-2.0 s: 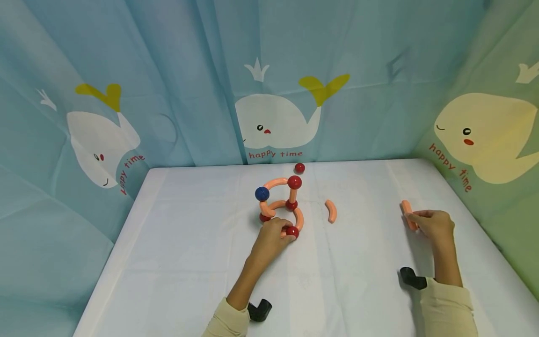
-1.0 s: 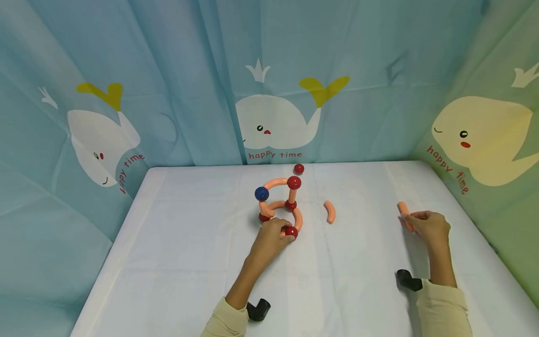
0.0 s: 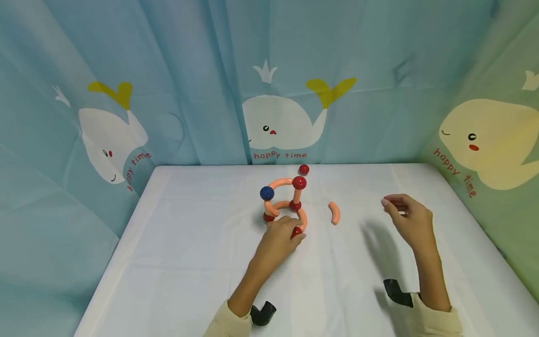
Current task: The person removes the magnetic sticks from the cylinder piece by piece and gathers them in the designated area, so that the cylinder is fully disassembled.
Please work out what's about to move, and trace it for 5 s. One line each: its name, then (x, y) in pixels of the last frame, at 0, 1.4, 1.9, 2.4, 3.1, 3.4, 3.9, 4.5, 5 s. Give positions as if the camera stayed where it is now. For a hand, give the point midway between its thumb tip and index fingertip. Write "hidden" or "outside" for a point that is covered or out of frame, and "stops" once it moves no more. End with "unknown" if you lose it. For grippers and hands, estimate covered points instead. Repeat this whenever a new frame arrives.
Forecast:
magnetic stick-and-ball ring structure: (287, 215) (286, 220) (287, 225) stops
curved orange magnetic stick: (270, 209) (271, 211) (279, 222) (290, 229) (298, 225) (298, 224) (300, 225) (303, 226) (309, 229)
curved orange magnetic stick: (280, 182) (280, 182) (276, 191) (275, 198) (274, 210) stops
red magnetic ball: (299, 183) (298, 183) (291, 185) (285, 189) (274, 189) stops
blue magnetic ball: (267, 193) (267, 195) (271, 209) (281, 221) (289, 221) stops
left hand: (313, 232) (270, 195) (283, 209) (290, 222) (297, 224) stops
right hand: (395, 200) (308, 229) (310, 224) (309, 218) (298, 207) (307, 198) (306, 225) (309, 230) (314, 229)

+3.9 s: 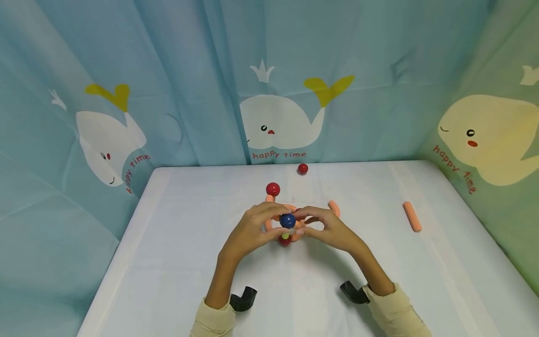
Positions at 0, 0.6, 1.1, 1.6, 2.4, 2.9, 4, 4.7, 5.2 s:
curved orange magnetic stick: (299, 225) (302, 225) (308, 228) (310, 227) (318, 224) (325, 217) (347, 211) stops
right hand: (305, 224) (309, 229) (313, 229) (312, 228) (320, 223) (328, 215) (357, 204) stops

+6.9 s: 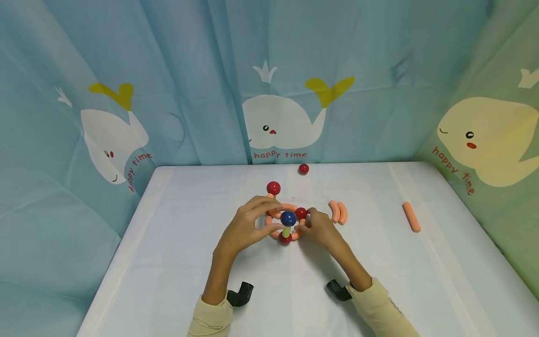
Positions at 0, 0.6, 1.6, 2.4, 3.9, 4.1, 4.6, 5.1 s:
curved orange magnetic stick: (274, 212) (279, 217) (284, 218) (285, 217) (280, 219) (279, 219) (278, 221) (276, 217)
blue magnetic ball: (288, 218) (297, 219) (304, 216) stops
left hand: (293, 219) (293, 221) (302, 221) (303, 221) (295, 225) (294, 225) (293, 226) (286, 206)
right hand: (314, 221) (309, 209) (319, 199) (312, 218) (310, 217) (309, 218) (308, 219) (320, 199)

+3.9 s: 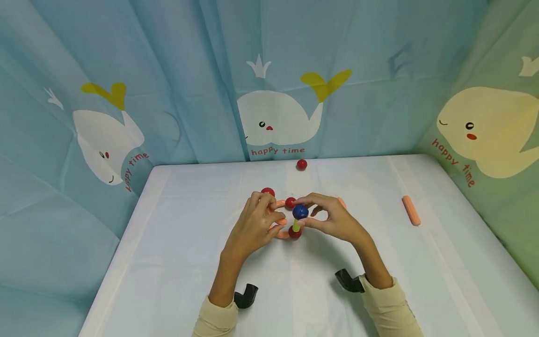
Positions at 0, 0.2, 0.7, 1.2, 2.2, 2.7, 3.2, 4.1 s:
curved orange magnetic stick: (277, 217) (276, 217) (276, 219) (272, 216) (268, 215) (260, 212) (259, 213) (255, 216)
left hand: (293, 223) (292, 223) (290, 223) (283, 204) (280, 211) (274, 206) stops
right hand: (307, 215) (307, 215) (306, 217) (318, 196) (276, 198) stops

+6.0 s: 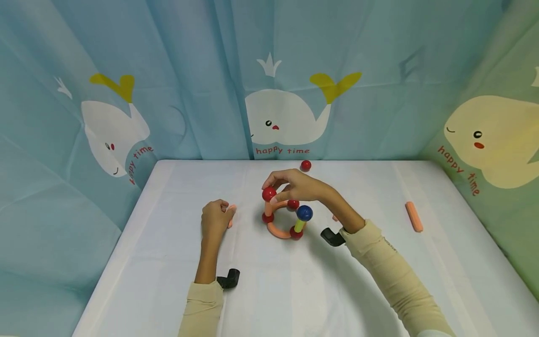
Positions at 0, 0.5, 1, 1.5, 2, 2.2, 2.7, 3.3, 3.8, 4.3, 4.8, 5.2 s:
red magnetic ball: (269, 194) (267, 194) (268, 194) (268, 194) (269, 187) (271, 187) (292, 169) (319, 166) stops
left hand: (243, 206) (278, 205) (282, 207) (281, 208) (280, 206) (280, 207) (282, 210) (281, 208) (279, 208) (279, 207) (281, 211) (304, 228)
right hand: (278, 196) (277, 196) (278, 196) (278, 197) (279, 190) (281, 189) (300, 171) (328, 166) (326, 166) (327, 165) (330, 152) (316, 178)

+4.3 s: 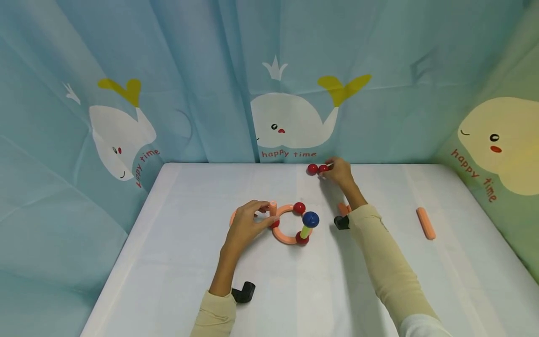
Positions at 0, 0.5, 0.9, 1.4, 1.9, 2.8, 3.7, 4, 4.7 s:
blue magnetic ball: (311, 219) (311, 219) (311, 219) (310, 219) (307, 216) (307, 215) (310, 205) (324, 189) (338, 170)
left hand: (285, 212) (286, 217) (311, 234) (324, 231) (321, 230) stops
right hand: (335, 169) (337, 155) (322, 184) (320, 222) (317, 220) (316, 219) (321, 209) (333, 190) (349, 172)

